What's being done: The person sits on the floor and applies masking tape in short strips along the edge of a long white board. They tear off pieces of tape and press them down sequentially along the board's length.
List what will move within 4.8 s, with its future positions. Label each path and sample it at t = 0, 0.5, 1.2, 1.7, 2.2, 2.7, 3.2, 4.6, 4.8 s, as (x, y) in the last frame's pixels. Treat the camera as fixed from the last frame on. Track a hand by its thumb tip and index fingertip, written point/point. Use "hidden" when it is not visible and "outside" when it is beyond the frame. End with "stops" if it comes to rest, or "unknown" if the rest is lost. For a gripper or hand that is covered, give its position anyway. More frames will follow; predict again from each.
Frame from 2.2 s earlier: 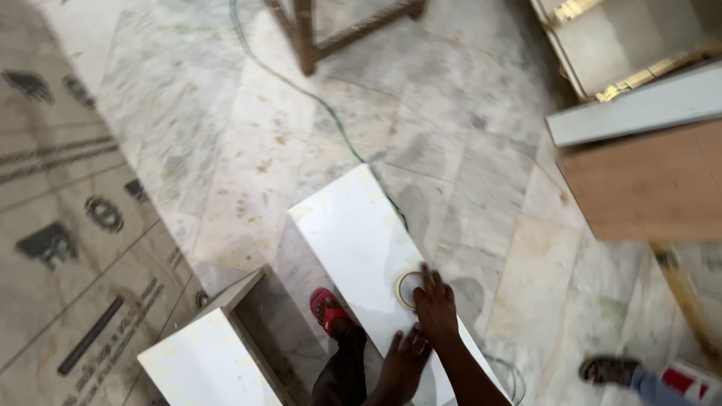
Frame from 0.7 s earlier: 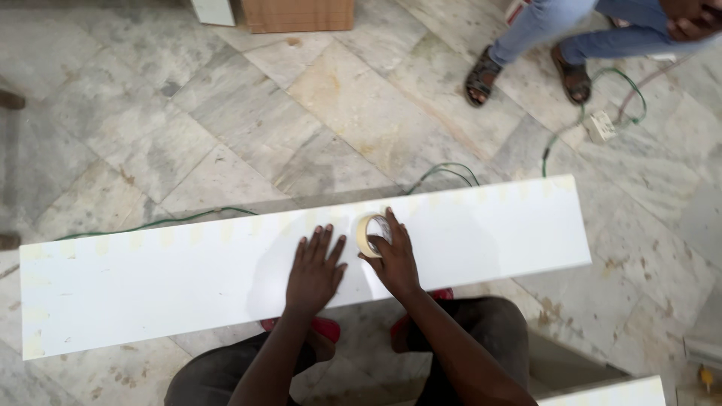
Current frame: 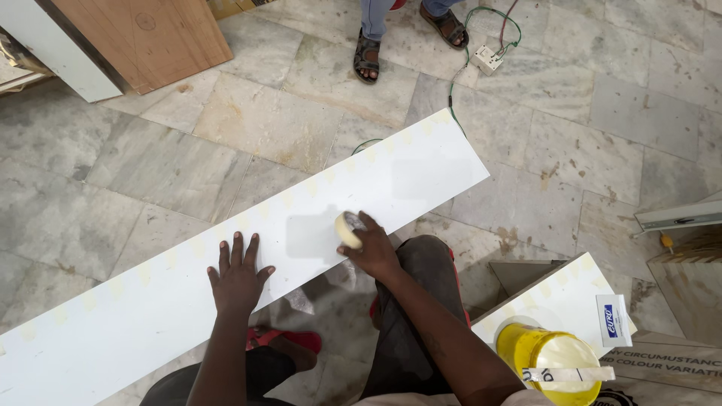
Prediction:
roll of masking tape: (350, 229) (392, 255) (376, 233) (334, 227) (317, 218) (155, 351) outside (173, 359) (174, 360)
long white board: (231, 280) (230, 290) (227, 291) (190, 282) (177, 263) (139, 279) stops
left hand: (275, 269)/(255, 236) (276, 219)/(259, 215) (236, 215)/(229, 232) (195, 224)/(179, 232) (187, 230)/(152, 207) (79, 399)/outside outside outside outside
right hand: (343, 247)/(353, 233) (379, 246)/(373, 245) (364, 228)/(361, 229) (322, 224)/(320, 223) (303, 217)/(304, 214) (136, 392)/(163, 375) outside (176, 382)/(186, 373) (176, 382)/(186, 372)

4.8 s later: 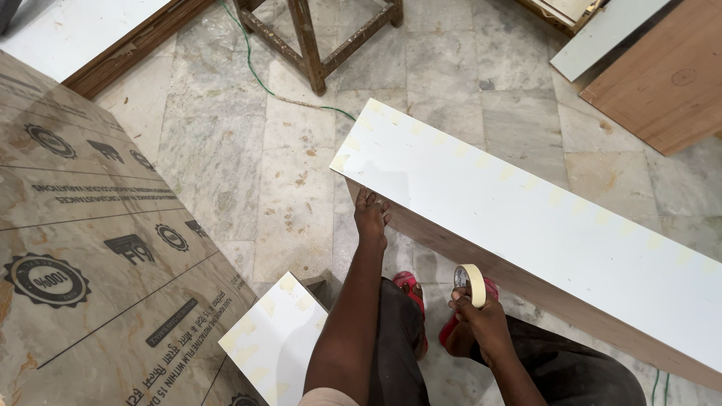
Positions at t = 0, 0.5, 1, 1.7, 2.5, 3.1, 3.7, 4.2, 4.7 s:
roll of masking tape: (469, 285) (474, 281) (457, 267) (435, 251) (411, 238) (405, 237) (414, 248) (396, 254) (415, 221)
left hand: (382, 206)/(365, 188) (411, 210)/(397, 205) (408, 219)/(418, 242) (428, 260)/(428, 250) (426, 263)/(417, 256) (421, 260)/(413, 249) (414, 251)/(413, 249) (404, 252)/(398, 229) (413, 223)/(406, 203)
right hand: (457, 294)/(455, 295) (459, 286)/(458, 287) (435, 281)/(443, 278) (418, 273)/(427, 256) (433, 254)/(436, 245) (426, 251)/(432, 249) (429, 242)/(436, 239) (480, 186)/(482, 186) (428, 200)/(433, 202)

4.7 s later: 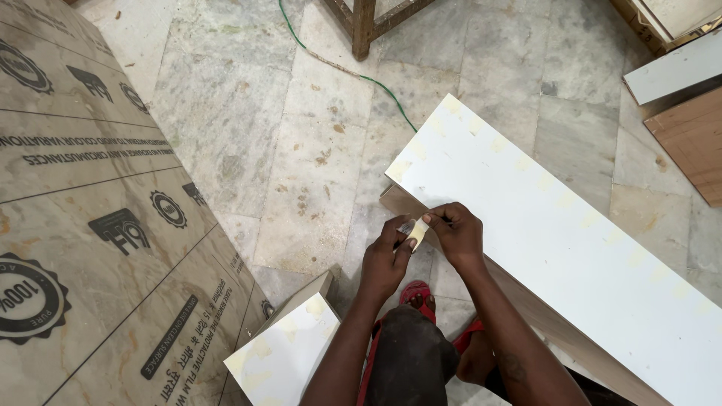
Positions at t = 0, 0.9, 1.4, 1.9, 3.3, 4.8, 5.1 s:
roll of masking tape: (412, 236) (397, 192) (392, 194) (392, 200) (394, 199) (423, 235) (421, 229)
left hand: (411, 240)/(406, 216) (402, 186)/(399, 184) (399, 187)/(397, 187) (398, 191)/(397, 190) (405, 195)/(403, 193) (434, 230)/(418, 210) (428, 224)/(418, 215)
right hand: (427, 214)/(431, 217) (419, 163)/(423, 168) (414, 166)/(426, 159) (405, 177)/(426, 155) (404, 186)/(430, 160) (441, 212)/(443, 217) (445, 200)/(447, 203)

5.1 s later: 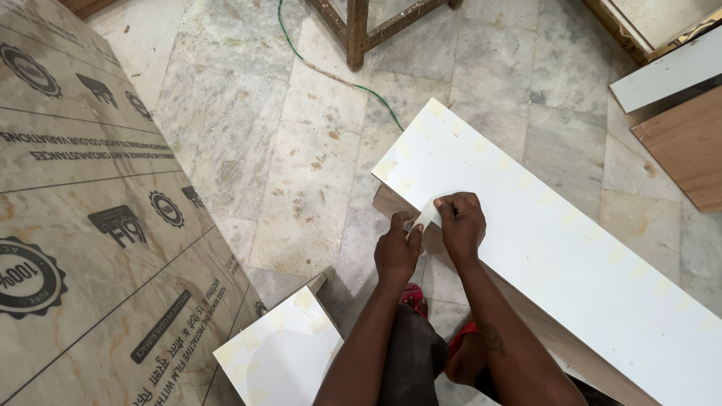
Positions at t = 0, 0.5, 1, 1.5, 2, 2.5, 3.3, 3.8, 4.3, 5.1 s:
roll of masking tape: (413, 231) (409, 228) (408, 226) (409, 229) (406, 230) (403, 229) (406, 229) (391, 242) (375, 256) (430, 280)
left hand: (420, 226)/(411, 217) (418, 219)/(416, 215) (418, 217)/(417, 217) (417, 219)/(416, 217) (414, 223)/(413, 216) (411, 222)/(411, 221) (415, 227)/(411, 224) (403, 227)/(400, 225) (382, 258)/(374, 250) (440, 283)/(435, 268)
right hand: (439, 202)/(441, 205) (439, 195)/(444, 202) (438, 194)/(443, 202) (431, 197)/(469, 175) (436, 201)/(460, 179) (415, 216)/(444, 193) (421, 217)/(447, 200) (404, 205)/(427, 181) (416, 238)/(441, 203) (443, 276)/(446, 272)

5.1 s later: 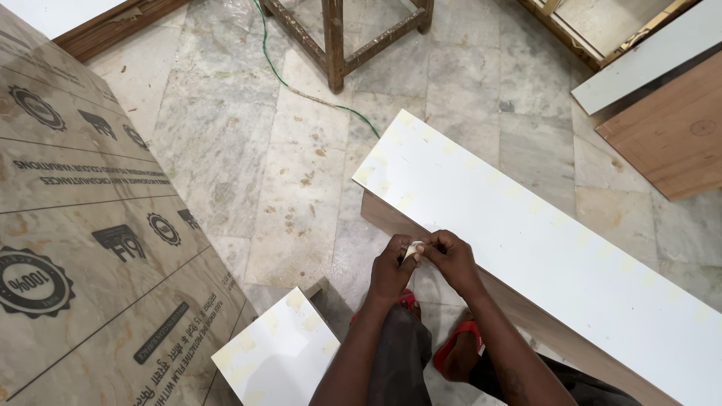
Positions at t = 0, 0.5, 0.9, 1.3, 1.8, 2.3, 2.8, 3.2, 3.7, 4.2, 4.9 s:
roll of masking tape: (410, 253) (406, 258) (406, 256) (410, 254) (408, 251) (406, 253) (404, 250) (400, 247) (396, 244) (395, 245) (389, 255)
left hand: (418, 254)/(412, 242) (414, 248)/(399, 229) (413, 250)/(410, 244) (415, 251)/(413, 249) (414, 247)/(411, 248) (412, 249)/(411, 250) (410, 246)/(407, 247) (406, 244)/(404, 239) (403, 239)/(403, 233) (403, 240)/(401, 235) (398, 252)/(394, 252)
right hand: (420, 248)/(423, 245) (440, 214)/(444, 220) (436, 214)/(442, 218) (436, 217)/(443, 222) (438, 216)/(444, 221) (438, 213)/(444, 220) (430, 218)/(455, 204) (405, 240)/(421, 214) (405, 232)/(418, 206) (404, 231)/(418, 205) (406, 236)/(411, 207)

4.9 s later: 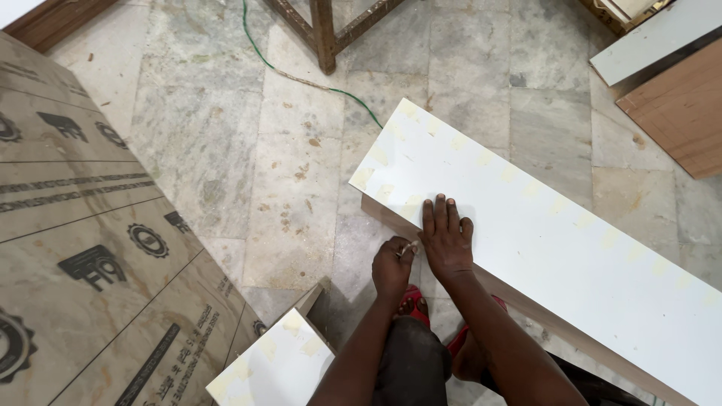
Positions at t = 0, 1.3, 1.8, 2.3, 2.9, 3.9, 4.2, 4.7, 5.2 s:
roll of masking tape: (404, 251) (419, 290) (423, 310) (421, 313) (418, 291) (413, 292) (404, 293) (403, 293) (411, 290)
left hand: (413, 249)/(410, 249) (427, 285)/(422, 272) (390, 257)/(370, 259) (393, 261)/(382, 265) (427, 264)/(424, 263) (441, 259)/(445, 229) (450, 258)/(445, 229) (428, 283)/(449, 241) (431, 267)/(447, 244)
right hand: (423, 232)/(430, 202) (411, 301)/(414, 295) (416, 325)/(416, 320) (411, 327)/(413, 325) (415, 295)/(417, 295) (415, 281)/(418, 287) (414, 282)/(418, 280) (420, 280)/(419, 281) (427, 279)/(426, 277)

